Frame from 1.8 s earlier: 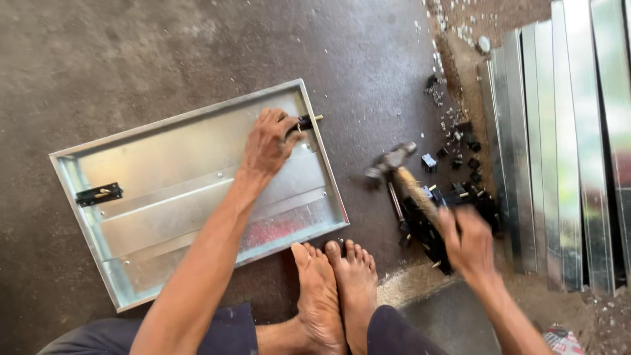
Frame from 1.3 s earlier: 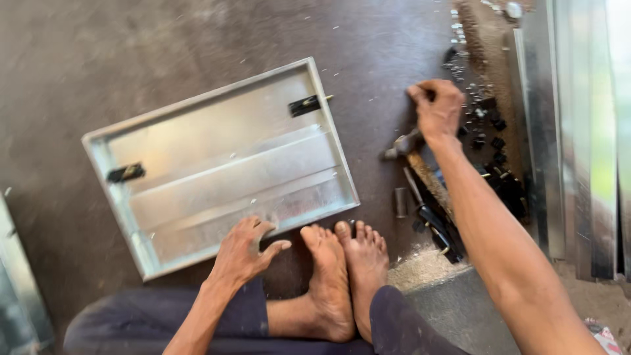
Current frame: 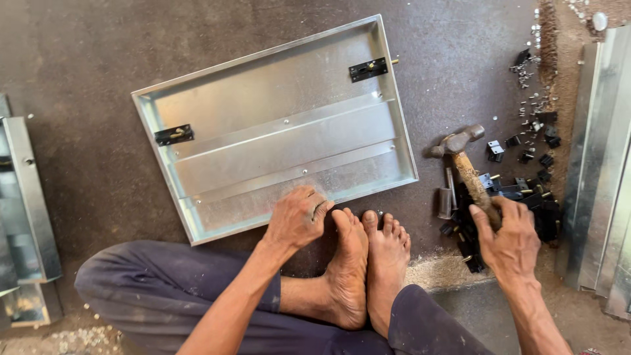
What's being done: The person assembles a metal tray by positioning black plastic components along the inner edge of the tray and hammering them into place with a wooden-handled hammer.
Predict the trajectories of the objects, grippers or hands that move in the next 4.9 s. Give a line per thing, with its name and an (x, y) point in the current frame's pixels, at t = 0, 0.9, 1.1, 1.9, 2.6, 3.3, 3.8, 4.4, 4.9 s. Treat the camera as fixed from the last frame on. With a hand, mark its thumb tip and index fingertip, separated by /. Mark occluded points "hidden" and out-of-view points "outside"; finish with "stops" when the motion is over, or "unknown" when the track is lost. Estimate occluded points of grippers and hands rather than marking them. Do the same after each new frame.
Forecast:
galvanized metal tray: (278, 133) (278, 146) (279, 146) (280, 147) (285, 142) (281, 148) (281, 144) (270, 165) (18, 245)
wooden-handled hammer: (470, 177) (410, 135) (411, 131) (401, 128) (587, 120) (511, 113) (453, 143) (404, 192) (404, 192)
thin dark metal punch: (317, 209) hidden hidden hidden hidden hidden hidden (370, 220) (213, 275)
left hand: (329, 205)/(322, 207) (358, 83)/(336, 23) (359, 81)/(334, 23) (359, 84)/(332, 25) (359, 81)/(336, 25) (355, 79)/(334, 42) (382, 70)/(354, 58) (275, 234)/(292, 231) (58, 325)/(73, 300)
right hand: (476, 209)/(500, 200) (420, 183)/(421, 207) (425, 185)/(424, 209) (416, 182)/(411, 191) (504, 166)/(469, 167) (485, 185)/(463, 200) (467, 190)/(470, 201) (363, 230)/(363, 211) (230, 286)/(200, 281)

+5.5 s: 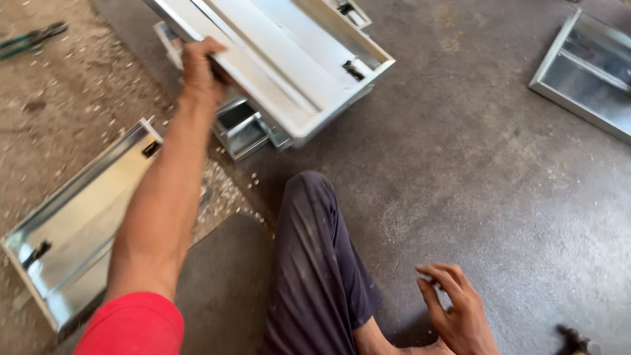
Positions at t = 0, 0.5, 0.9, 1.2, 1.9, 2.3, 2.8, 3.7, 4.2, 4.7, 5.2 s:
galvanized metal tray: (281, 49) (278, 45) (348, 47) (371, 80) (424, 155) (454, 198) stops
galvanized metal tray: hidden hidden hidden outside outside (569, 274) stops
black latch with brass bolt: hidden hidden hidden hidden hidden hidden hidden (517, 309) (518, 312) (522, 312) (541, 326)
thin dark metal punch: (432, 282) (466, 336) (473, 332) (469, 246) hidden hidden outside hidden hidden (485, 291) (505, 305)
left hand: (221, 46)/(217, 39) (214, 33)/(199, 17) (355, 96)/(364, 79) (489, 259)/(492, 251) outside (419, 250)/(405, 279) outside (486, 298)/(507, 291) (492, 303)/(503, 302) (494, 308)/(504, 298) (511, 318)/(520, 310)
right hand: (421, 283)/(420, 269) (455, 332)/(455, 321) (460, 322)/(459, 313) outside outside outside outside outside (536, 331)/(537, 326) (520, 325)/(520, 329) (535, 338)/(536, 342)

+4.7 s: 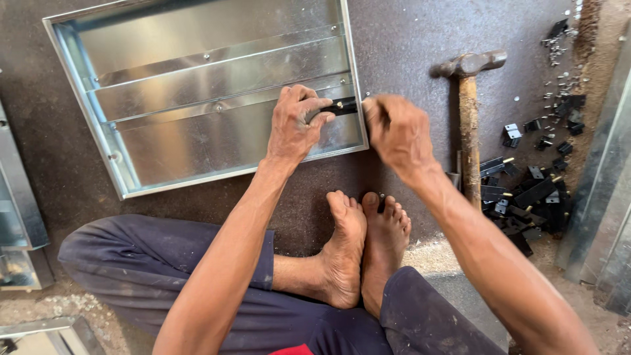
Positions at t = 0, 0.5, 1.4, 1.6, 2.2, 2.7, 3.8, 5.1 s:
wooden-handled hammer: (469, 118) (469, 118) (404, 137) (389, 124) (493, 151) (499, 182) (464, 139) (469, 121)
black latch with brass bolt: (338, 106) (363, 97) (364, 101) (359, 100) (363, 99) stops
steel rod punch: (459, 166) (459, 166) (459, 166) (459, 166) (459, 166) (384, 60) (357, 76) (370, 79)
thin dark metal punch: (311, 115) (337, 106) (339, 108) (341, 106) hidden hidden hidden hidden
left hand: (334, 118)/(332, 100) (354, 109)/(352, 93) (354, 107)/(349, 102) (352, 107)/(346, 107) (361, 130)/(378, 109) (385, 87)/(393, 69) (371, 79)/(374, 70) (363, 82)/(369, 68)
right hand: (366, 106)/(374, 106) (379, 107)/(388, 106) (412, 184)/(411, 198) (408, 178)/(410, 185) (481, 203)/(464, 221) (487, 240)/(473, 258) (473, 190)/(462, 200) (442, 176)/(442, 194)

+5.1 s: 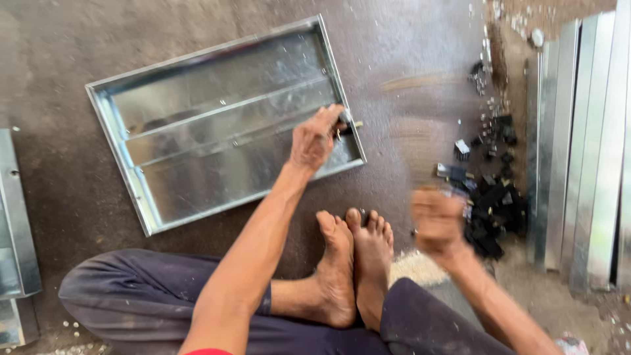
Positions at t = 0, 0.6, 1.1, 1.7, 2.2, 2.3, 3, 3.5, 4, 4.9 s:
galvanized metal tray: (229, 126) (229, 126) (229, 126) (251, 121) (237, 118) (238, 117) (237, 126) stops
wooden-handled hammer: (424, 138) (392, 169) (449, 197) (449, 197) (449, 197) (449, 197) (445, 183) (370, 160) (379, 154) (439, 126)
black latch with brass bolt: (342, 129) (342, 129) (344, 134) (347, 132) (353, 83) (353, 72) (343, 116) stops
steel rod punch: (344, 117) (334, 118) (426, 243) stops
thin dark metal punch: hidden hidden (328, 143) hidden hidden hidden (318, 174) (318, 172) hidden hidden
left hand: (339, 119)/(343, 108) (343, 114)/(345, 103) (350, 138)/(337, 128) (361, 179)/(338, 129) (329, 132)/(308, 137) (331, 129)/(312, 128) (330, 170)/(323, 163) (329, 169)/(324, 163) (329, 168)/(324, 161) (328, 114)/(310, 105)
right hand: (412, 185)/(416, 201) (412, 210)/(412, 218) (482, 139)/(488, 133) (489, 133)/(481, 133) (336, 138)/(341, 127) (336, 138)/(346, 124) (458, 215)/(470, 212) (388, 198)/(394, 212) (397, 198)/(398, 217) (428, 201)/(416, 207)

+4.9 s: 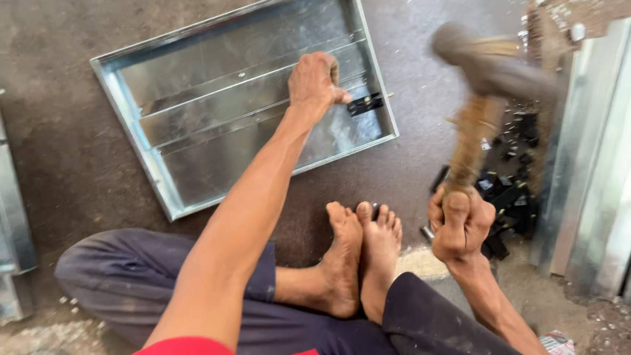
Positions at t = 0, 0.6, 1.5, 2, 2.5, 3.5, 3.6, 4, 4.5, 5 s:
galvanized metal tray: (248, 104) (248, 103) (245, 105) (264, 100) (187, 74) (246, 125) stops
wooden-handled hammer: (476, 128) (495, 154) (437, 150) (434, 142) stops
black latch with brass bolt: (365, 104) (365, 104) (365, 104) (394, 85) (6, 22) (153, 89) stops
black latch with brass bolt: hidden hidden hidden hidden hidden (416, 162) (380, 161) (321, 84) (339, 78) (344, 79)
thin dark metal punch: hidden hidden hidden hidden hidden hidden hidden (291, 95) (309, 87) (313, 89)
left hand: (347, 101)/(330, 89) (346, 103)/(334, 80) (362, 100)/(332, 86) (362, 151)/(349, 135) (201, 157)/(175, 112) (373, 173)/(367, 143) (378, 146)/(377, 131) (316, 94)/(314, 71) (326, 86)/(333, 79) (337, 90)/(335, 77)
right hand: (452, 206)/(435, 209) (435, 193)/(424, 199) (444, 189)/(449, 200) (402, 176)/(415, 157) (367, 139)/(384, 125) (445, 158)/(439, 156) (448, 129)/(450, 131) (512, 94)/(518, 92) (389, 77)/(387, 71) (381, 72)/(376, 62)

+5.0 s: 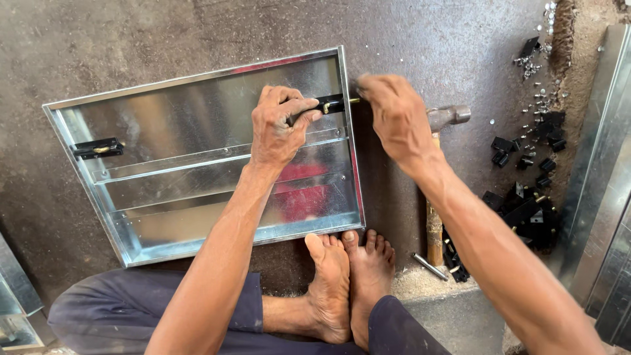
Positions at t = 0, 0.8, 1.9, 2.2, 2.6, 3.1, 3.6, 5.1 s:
wooden-handled hammer: (435, 177) (435, 177) (399, 150) (390, 145) (485, 110) (496, 181) outside (445, 176)
black latch with brass bolt: (327, 105) (343, 108) (347, 109) (346, 112) (355, 100) stops
steel rod punch: (429, 266) (429, 266) (429, 266) (429, 266) (429, 266) (340, 77) (360, 79) (351, 77)
thin dark metal punch: (293, 118) (308, 125) (311, 121) (311, 126) hidden hidden hidden (400, 272)
left hand: (322, 115)/(317, 101) (333, 114)/(330, 100) (340, 120)/(327, 114) (338, 120)/(330, 116) (383, 202)/(391, 197) (349, 90)/(359, 80) (358, 91)/(363, 77) (344, 82)/(354, 62)
right hand: (370, 93)/(364, 82) (392, 169)/(416, 149) (404, 202)/(409, 211) (401, 197)/(403, 205) (471, 186)/(454, 207) (483, 240)/(466, 259) (536, 268)/(501, 246) (450, 231)/(440, 252)

